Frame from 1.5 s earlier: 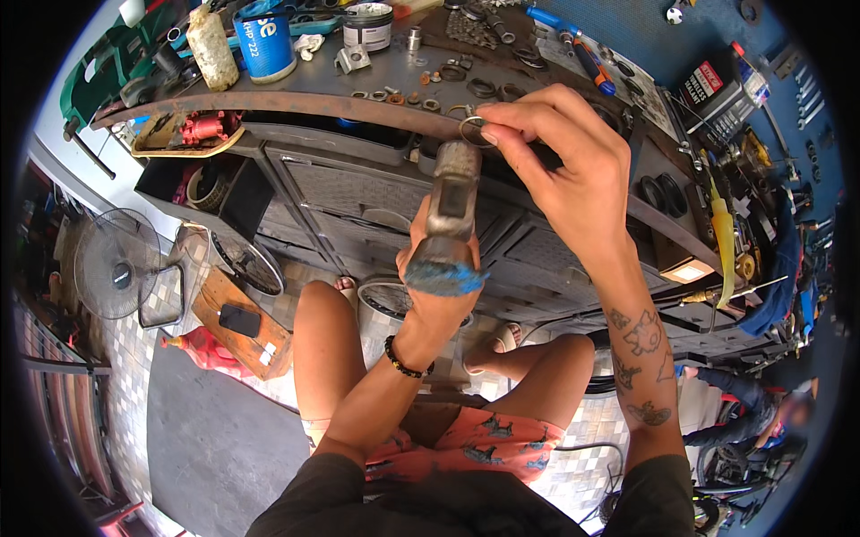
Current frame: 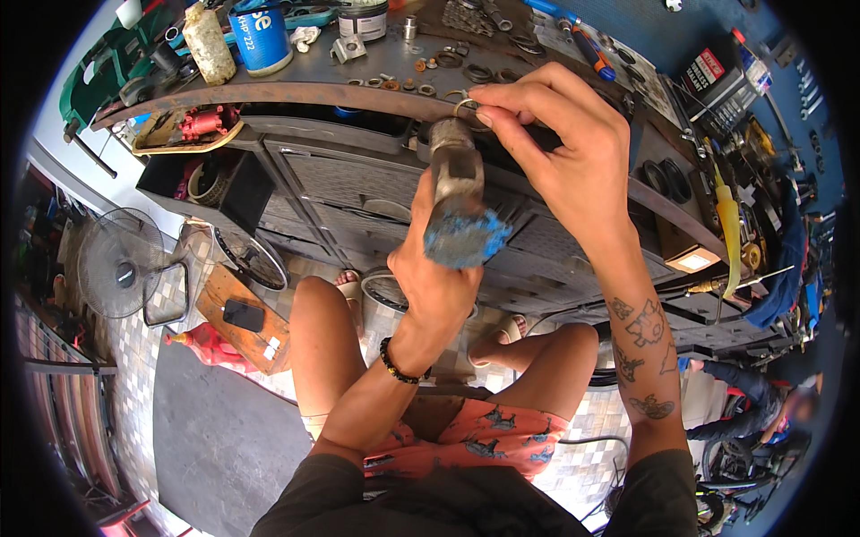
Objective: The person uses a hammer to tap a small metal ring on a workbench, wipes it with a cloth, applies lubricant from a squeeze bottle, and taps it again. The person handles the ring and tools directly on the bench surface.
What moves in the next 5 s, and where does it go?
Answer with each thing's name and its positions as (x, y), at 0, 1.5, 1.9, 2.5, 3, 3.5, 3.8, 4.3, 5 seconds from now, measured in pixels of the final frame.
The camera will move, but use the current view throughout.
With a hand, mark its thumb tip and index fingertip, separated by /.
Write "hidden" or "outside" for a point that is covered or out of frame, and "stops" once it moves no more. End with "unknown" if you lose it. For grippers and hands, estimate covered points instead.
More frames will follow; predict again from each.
hammer with blue-stained head: (457, 195) (403, 309) (405, 311) (412, 306) (404, 315) (404, 316) (413, 316) (414, 304) (461, 221)
thin metal ring: (472, 114) (581, 72) (579, 76) hidden hidden hidden hidden hidden hidden
thin metal ring: (454, 95) (454, 95) (454, 95) (472, 100) (472, 103) (468, 81) (476, 146) (491, 148) (494, 157)
left hand: (469, 221)/(433, 166) (408, 294)/(407, 281) (408, 290)/(409, 284) (417, 285)/(417, 280) (408, 287)/(409, 281) (406, 286)/(409, 284) (412, 289)/(416, 286) (419, 274)/(423, 280) (481, 174)/(494, 183)
right hand: (495, 114)/(486, 88) (591, 69)/(590, 68) (544, 36)/(542, 31) (489, 126)/(470, 95) (496, 123)/(483, 97) (497, 79)/(498, 77) (534, 159)/(522, 145) (540, 147)/(533, 146) (543, 155)/(539, 128)

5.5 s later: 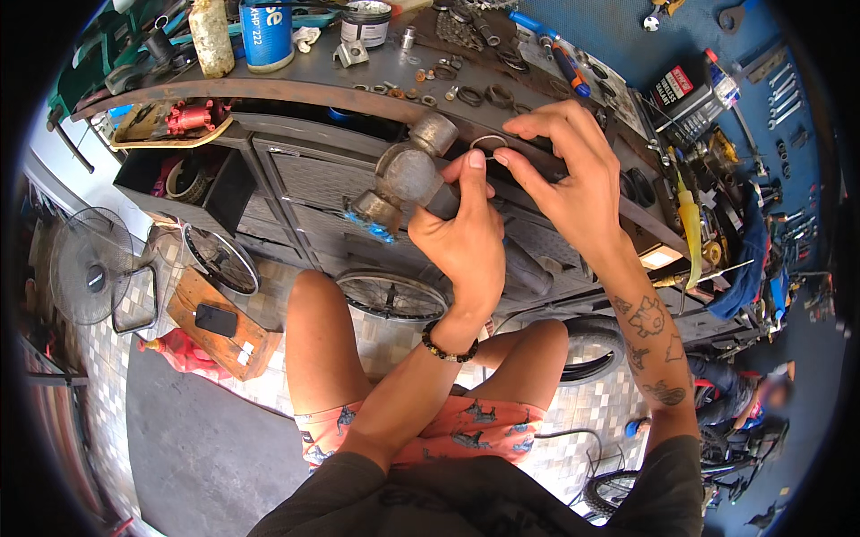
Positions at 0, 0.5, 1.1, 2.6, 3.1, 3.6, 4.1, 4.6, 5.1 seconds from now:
hammer with blue-stained head: (443, 204) (469, 219) (452, 197) (436, 209) (452, 188) (357, 268) (411, 257) (454, 204) (447, 209)
thin metal ring: (489, 145) (488, 142) (485, 141) (481, 140) (483, 139) (513, 125) (501, 138) (481, 136) (472, 134)
left hand: (469, 155)/(478, 165) (486, 229)/(461, 200) (472, 209)/(457, 192) (461, 197)/(457, 185) (472, 190)/(456, 173) (384, 257)/(387, 248) (437, 253)/(431, 237) (474, 201)/(450, 189) (464, 206)/(444, 191)
right hand: (507, 153)/(517, 128) (507, 156)/(517, 124) (509, 156)/(519, 126) (504, 154)/(515, 122) (507, 152)/(518, 122) (533, 145)/(536, 136) (514, 161)/(518, 146) (511, 155)/(503, 129) (508, 154)/(498, 127)

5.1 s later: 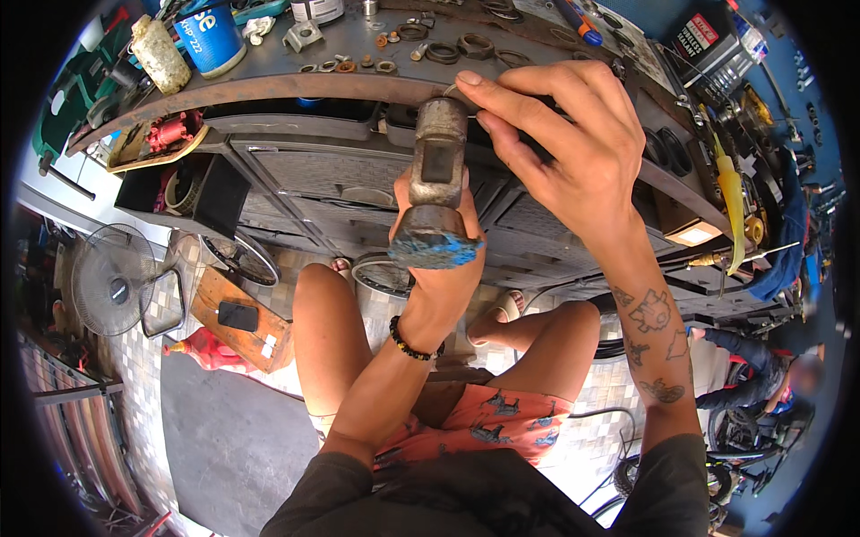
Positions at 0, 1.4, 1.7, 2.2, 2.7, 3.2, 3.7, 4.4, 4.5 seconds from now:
hammer with blue-stained head: (438, 191) (590, 119) hidden hidden (825, 233) (817, 225) stops
thin metal ring: (461, 99) (566, 327) (727, 159) (811, 199) (801, 203) (795, 193) (546, 37) (807, 229) (804, 228)
left hand: (463, 184)/(437, 169) (316, 50)/(390, 32) (293, 288)/(307, 271) (286, 307)/(300, 298) (311, 309)/(320, 305) (337, 315)/(349, 313) (365, 325)/(376, 321) (367, 343)/(345, 350) (375, 342)/(352, 346)
right hand: (502, 119)/(478, 86) (595, 320)/(590, 303) (738, 150)/(725, 148) (818, 195)/(811, 192) (804, 205)/(801, 206) (804, 186)/(803, 185) (551, 25)/(550, 25) (817, 221)/(814, 215) (811, 224)/(808, 218)

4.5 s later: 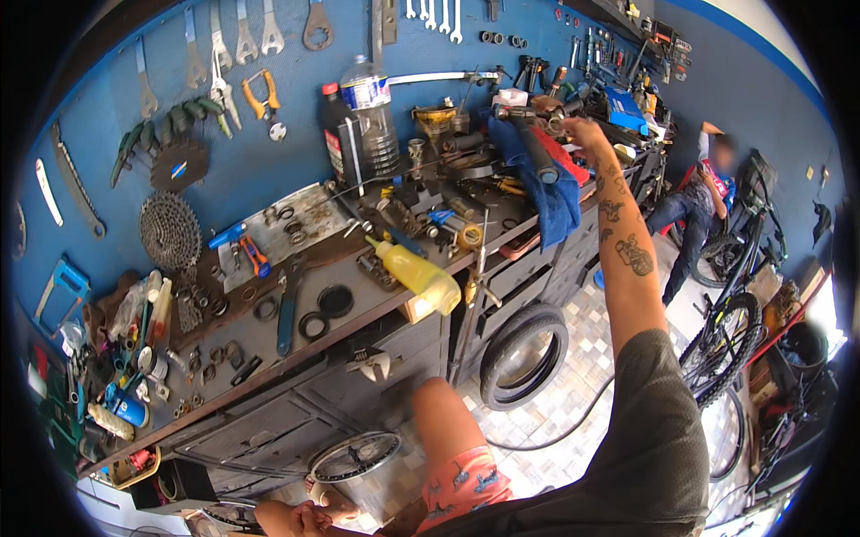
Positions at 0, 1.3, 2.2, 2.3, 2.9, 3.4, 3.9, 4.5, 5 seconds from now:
hammer with blue-stained head: (531, 142) (531, 142) (531, 142) (531, 142) (531, 142) (540, 118) (531, 134) (531, 134) hidden
thin metal ring: (556, 126) (547, 100) (573, 165) (564, 173) (546, 167) (546, 151) (546, 135) (344, 470) (324, 483)
dark blue cloth: (547, 192) (547, 192) (547, 192) (547, 192) (541, 210) (492, 105) (110, 203) (364, 521) (319, 510)
left hand: (310, 507)/(307, 516) (329, 479)/(332, 476) (410, 450)/(415, 444) (449, 428)/(454, 417) (533, 191)/(532, 191) (464, 16)/(474, 26) unknown
right hand: (557, 115)/(553, 114) (550, 101)/(544, 98) (572, 162)/(574, 164) (570, 168)/(570, 171) (551, 162)/(548, 167) (544, 110)/(536, 116) (555, 131)/(553, 133) (347, 463)/(346, 458) (363, 493)/(346, 471)

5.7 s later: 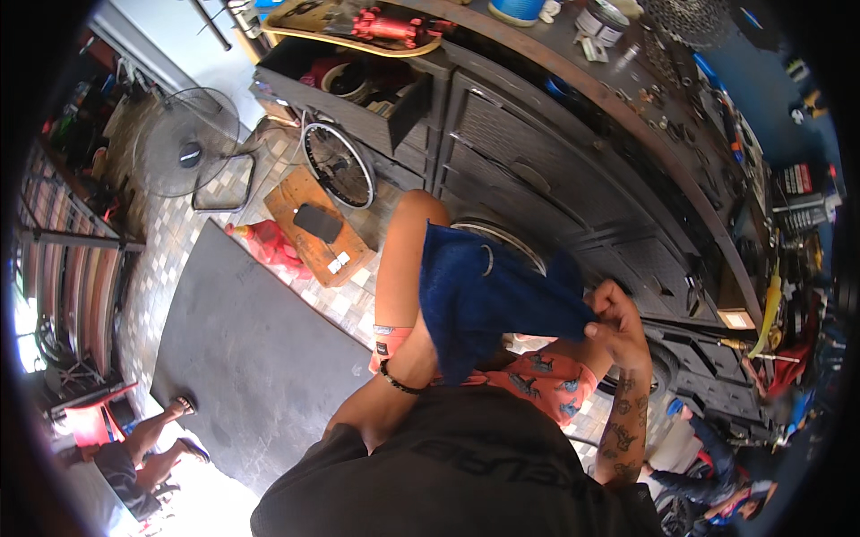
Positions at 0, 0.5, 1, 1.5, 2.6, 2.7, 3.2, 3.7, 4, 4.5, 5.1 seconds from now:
thin metal ring: hidden hidden hidden hidden hidden hidden hidden hidden (724, 144) (615, 268) (544, 256)
thin metal ring: (484, 259) (527, 275) (576, 286) hidden hidden hidden (579, 301) (731, 140) (714, 138) stops
dark blue cloth: (490, 298) (521, 324) (530, 292) (544, 317) (539, 319) (539, 308) (529, 313) (514, 318) (499, 313) (539, 287) (529, 313)
left hand: (462, 271)/(480, 263) (514, 292)/(512, 274) (561, 311)/(572, 291) (547, 314)/(558, 299) (547, 320)/(555, 305) (555, 309)/(560, 290) (562, 308)/(562, 287) (555, 325)/(565, 300) (539, 325)/(552, 301) (565, 295)/(577, 270) (506, 259)/(520, 246)
right hand: (587, 327)/(591, 303) (577, 301)/(576, 277) (571, 303)/(572, 298) (579, 308)/(580, 308) (577, 314)/(578, 315) (581, 309)/(583, 307) (588, 307)/(591, 293) (724, 134)/(728, 134) (714, 139)/(719, 138) (616, 268)/(624, 259) (638, 348)/(608, 336)

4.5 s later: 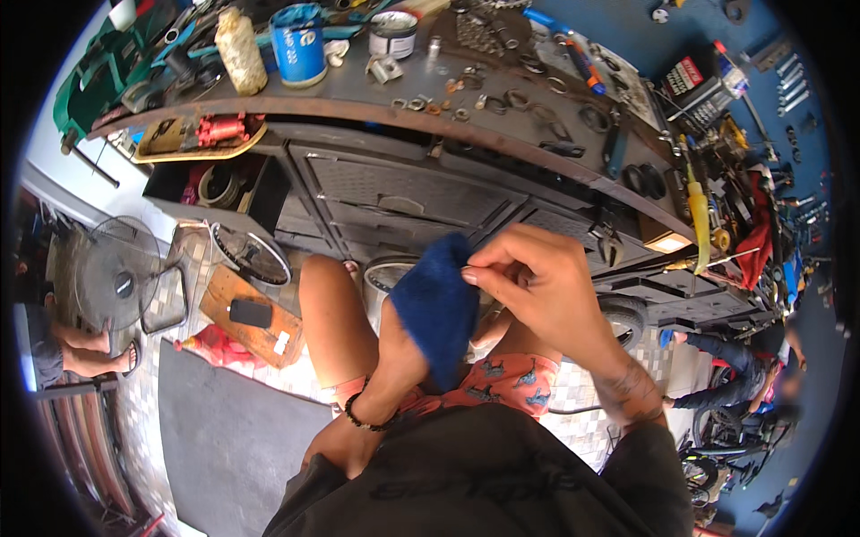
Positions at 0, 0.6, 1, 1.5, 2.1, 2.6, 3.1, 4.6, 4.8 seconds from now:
thin metal ring: (466, 273) (419, 280) (470, 293) (474, 311) (493, 301) (482, 307) (471, 311) (576, 83) (576, 83)
dark blue cloth: (438, 306) (443, 331) (462, 320) (466, 336) (472, 317) (477, 346) (455, 332) (578, 276) (568, 297)
left hand: (455, 307)/(459, 279) (388, 296)/(400, 279) (459, 325)/(457, 304) (455, 338)/(457, 312) (466, 338)/(467, 312) (460, 344)/(468, 326) (456, 335)/(455, 313) (573, 327)/(561, 260) (578, 308)/(572, 263)
right hand: (480, 267)/(485, 256) (568, 320)/(533, 321) (488, 310)/(484, 292) (482, 313)/(484, 305) (494, 314)/(494, 301) (489, 324)/(488, 321) (476, 322)/(478, 314) (551, 287)/(579, 234) (565, 313)/(567, 286)

